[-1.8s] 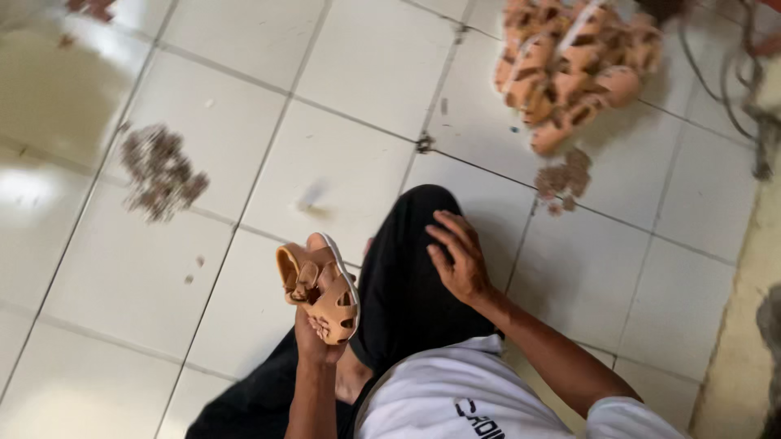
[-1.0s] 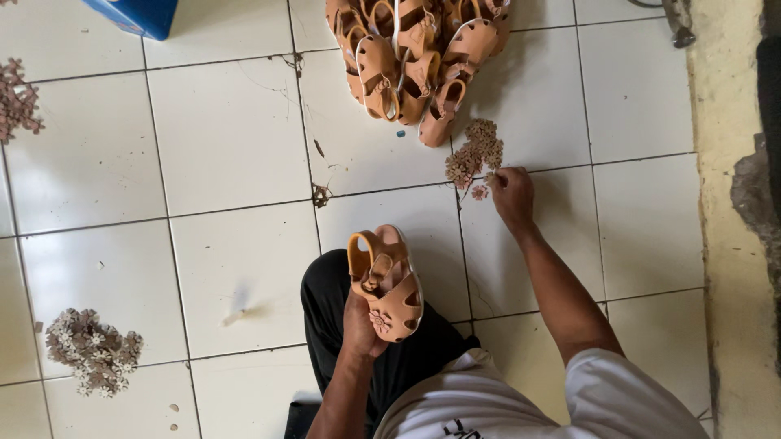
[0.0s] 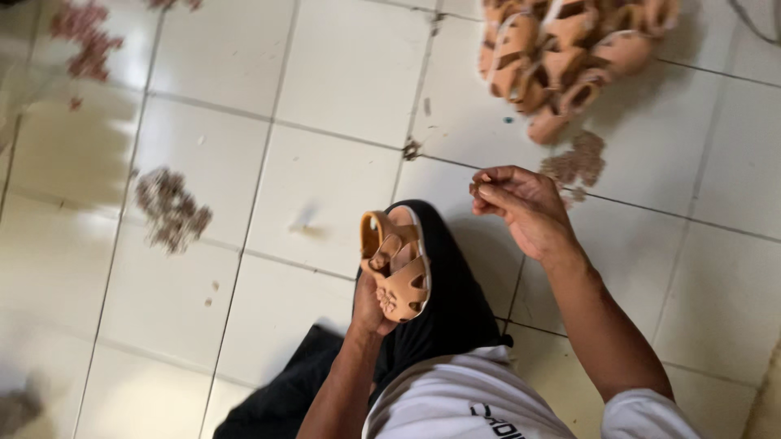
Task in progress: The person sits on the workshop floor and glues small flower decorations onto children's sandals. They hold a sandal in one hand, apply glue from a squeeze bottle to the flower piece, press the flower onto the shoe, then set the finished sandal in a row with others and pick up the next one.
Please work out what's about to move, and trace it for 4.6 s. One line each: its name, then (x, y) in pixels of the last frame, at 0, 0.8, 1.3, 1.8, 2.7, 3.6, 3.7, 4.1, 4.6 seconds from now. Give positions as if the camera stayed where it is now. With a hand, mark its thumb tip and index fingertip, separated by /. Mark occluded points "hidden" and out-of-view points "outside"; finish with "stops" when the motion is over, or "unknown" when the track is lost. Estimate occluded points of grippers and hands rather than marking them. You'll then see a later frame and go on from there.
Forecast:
tan child's sandal: (397, 265) (382, 283) (379, 290) (386, 293) (370, 349) (370, 350) (372, 350) (373, 347) (359, 310)
small brown flower decoration: (475, 188) (362, 280) (363, 281) (388, 278) hidden hidden hidden hidden hidden
left hand: (373, 256)/(398, 250) (355, 273)/(381, 260) (343, 277)/(377, 259) (352, 279)/(382, 264) (370, 305)/(395, 319) (370, 308)/(393, 319) (372, 309)/(396, 320) (371, 308)/(396, 314) (331, 305)/(353, 287)
right hand: (489, 188)/(481, 180) (371, 282)/(376, 276) (371, 277)/(376, 273) (388, 269)/(389, 258) (387, 353)/(385, 341) (394, 351)/(382, 342) (393, 352)/(383, 344) (386, 346)/(377, 336) (354, 314)/(333, 300)

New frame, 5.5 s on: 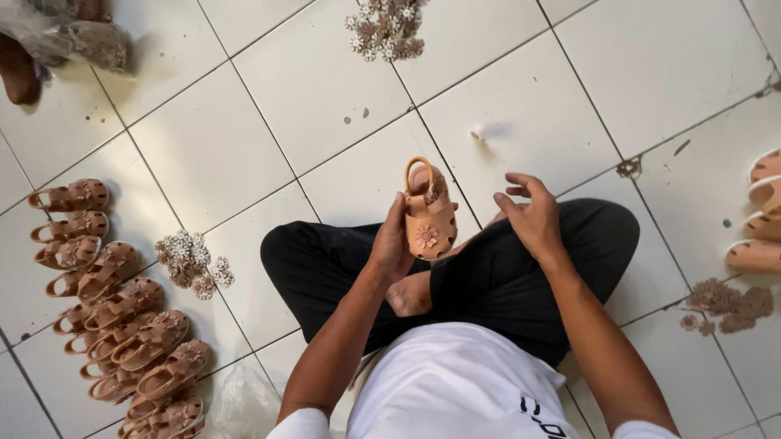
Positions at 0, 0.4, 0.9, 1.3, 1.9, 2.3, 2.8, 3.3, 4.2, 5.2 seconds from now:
tan child's sandal: (430, 212) (402, 200) (386, 187) (397, 187) (393, 190) (393, 190) (395, 190) (399, 190) (400, 190) (374, 192)
white glue squeeze bottle: (480, 134) (481, 137) (488, 181) (451, 231) (477, 236) (468, 238) (468, 235) (474, 235) (477, 235) (523, 137)
small brown flower decoration: (433, 193) (408, 177) (382, 152) (392, 153) (386, 156) (386, 156) (390, 156) (395, 156) (397, 156) (362, 159)
left hand: (400, 193)/(440, 191) (380, 197)/(400, 180) (360, 196)/(378, 172) (383, 204)/(381, 174) (379, 208)/(376, 181) (379, 208)/(378, 180) (382, 209)/(381, 180) (386, 209)/(385, 179) (388, 208)/(387, 179) (359, 211)/(356, 185)
right hand: (496, 196)/(508, 174) (466, 140)/(486, 122) (493, 189)/(488, 181) (483, 231)/(463, 225) (497, 237)/(504, 217) (487, 237)/(493, 221) (484, 234)/(489, 220) (488, 234)/(495, 221) (487, 234)/(495, 219) (519, 148)/(527, 141)

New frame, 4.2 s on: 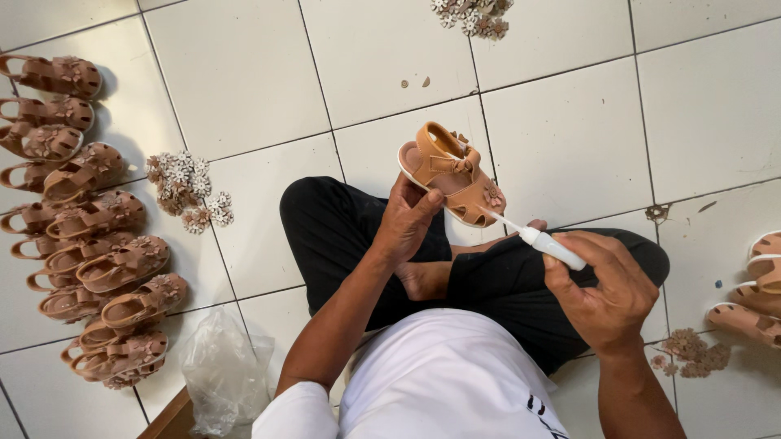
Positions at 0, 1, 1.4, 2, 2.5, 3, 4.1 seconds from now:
tan child's sandal: (451, 176) (421, 169) (413, 170) (340, 185) (235, 260) (236, 260) (255, 226)
white glue squeeze bottle: (552, 248) (591, 158) (548, 155) hidden hidden hidden (543, 155)
small brown flower decoration: (459, 139) (419, 131) (406, 131) (322, 152) (209, 245) (210, 247) (227, 207)
white and tan layered flower decoration: hidden hidden hidden hidden hidden (247, 192) (293, 216)
left hand: (439, 192)/(436, 160) (404, 185)/(399, 156) (395, 184)/(392, 155) (325, 207)/(322, 170) (224, 283)/(226, 253) (226, 281)/(227, 259) (245, 251)/(244, 221)
right hand: (549, 247)/(564, 235) (576, 166)/(584, 161) (536, 147)/(551, 150) (525, 155)/(530, 153) (269, 193)/(265, 178) (242, 191)/(242, 187) (299, 216)/(297, 210)

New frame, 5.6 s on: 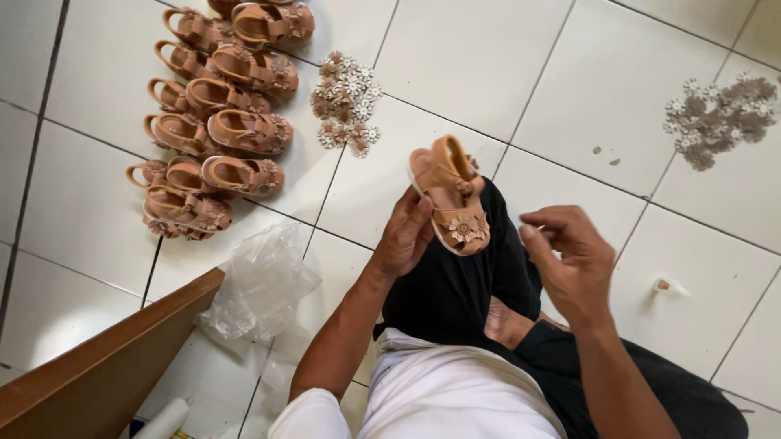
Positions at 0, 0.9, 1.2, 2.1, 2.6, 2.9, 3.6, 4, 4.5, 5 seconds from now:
tan child's sandal: (449, 198) (559, 247) (564, 250) (564, 239) (558, 237) (558, 237) (567, 235) (589, 233) (587, 230) (575, 229)
small brown flower decoration: (471, 162) hidden hidden (602, 235) (596, 232) (596, 233) (600, 221) (619, 220) (608, 209) (596, 207)
white and tan layered flower decoration: (464, 229) hidden hidden (545, 261) (542, 257) (543, 260) (540, 248) (561, 255) (557, 243) (540, 242)
left hand: (427, 200)/(448, 174) (557, 224)/(573, 204) (565, 226)/(579, 209) (543, 210)/(571, 231) (540, 205)/(568, 228) (543, 208)/(556, 232) (554, 208)/(593, 222) (570, 207)/(609, 217) (573, 205)/(608, 216) (552, 210)/(585, 222)
right hand: (526, 228)/(525, 219) (522, 275)/(528, 273) (531, 272)/(534, 280) (563, 285)/(571, 268) (567, 281)/(572, 262) (564, 274)/(566, 265) (595, 297)/(606, 287) (599, 297)/(621, 274) (598, 295)/(614, 291) (641, 265)/(652, 272)

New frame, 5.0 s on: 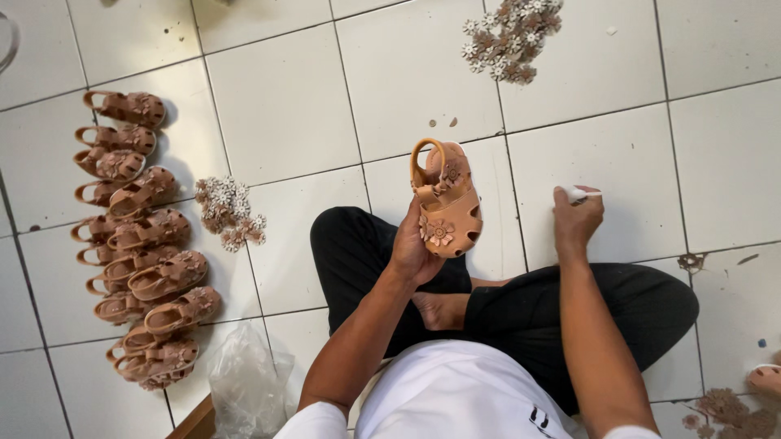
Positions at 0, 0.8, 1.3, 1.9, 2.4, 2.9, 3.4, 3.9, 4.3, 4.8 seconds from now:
tan child's sandal: (445, 200) (456, 202) (459, 206) (455, 208) (452, 209) (417, 200) (439, 197) (451, 200) (512, 230) (476, 205)
white glue squeeze bottle: (577, 195) (542, 288) (535, 289) (539, 292) (541, 289) (574, 181) (562, 180) stops
small brown flower decoration: (449, 173) (464, 176) (468, 179) (465, 181) (462, 183) (417, 177) (440, 175) (455, 178) (467, 180) (482, 182)
white and tan layered flower decoration: (425, 228) (436, 235) (437, 239) (434, 240) (432, 242) hidden hidden hidden hidden hidden
left hand: (417, 197)/(450, 189) (426, 198)/(465, 194) (426, 201)/(462, 196) (426, 203)/(462, 198) (423, 204)/(459, 199) (391, 196)/(428, 187) (413, 193)/(451, 188) (434, 197)/(461, 193) (496, 218)/(522, 231) (455, 194)/(489, 194)
right hand: (553, 184)/(569, 183) (541, 287)/(557, 269) (536, 285)/(550, 271) (536, 289)/(551, 272) (535, 288)/(550, 270) (563, 181)/(572, 177) (553, 173)/(572, 173) (560, 281)/(565, 279) (612, 360)/(611, 354) (592, 179)/(598, 166)

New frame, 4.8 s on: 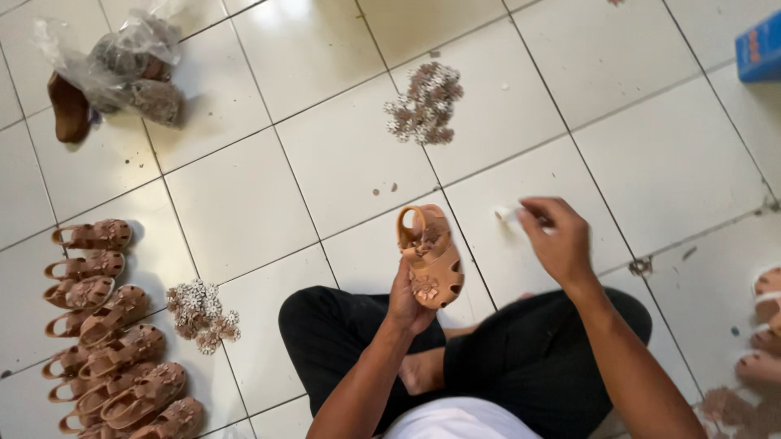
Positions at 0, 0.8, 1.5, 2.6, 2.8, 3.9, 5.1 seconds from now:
tan child's sandal: (430, 257) (369, 215) (387, 223) (412, 234) (412, 236) (440, 259) (483, 266)
small brown flower decoration: (430, 235) (365, 198) (380, 207) (415, 214) (416, 215) (469, 244) hidden
white and tan layered flower decoration: hidden hidden (382, 256) (403, 270) (402, 270) (414, 282) hidden
white and tan layered flower decoration: hidden (420, 116) (422, 221) (427, 267) (426, 268) (447, 299) (460, 296)
left hand: (408, 251)/(439, 245) (348, 218)/(373, 205) (365, 224)/(395, 210) (381, 237)/(410, 223) (379, 237)/(408, 224) (418, 232)/(445, 250) (454, 303)/(446, 287)
right hand: (522, 213)/(524, 201) (415, 121)/(419, 117) (430, 222)/(425, 224) (435, 266)/(440, 267) (435, 267)/(440, 266) (452, 305)/(448, 284) (471, 300)/(459, 294)

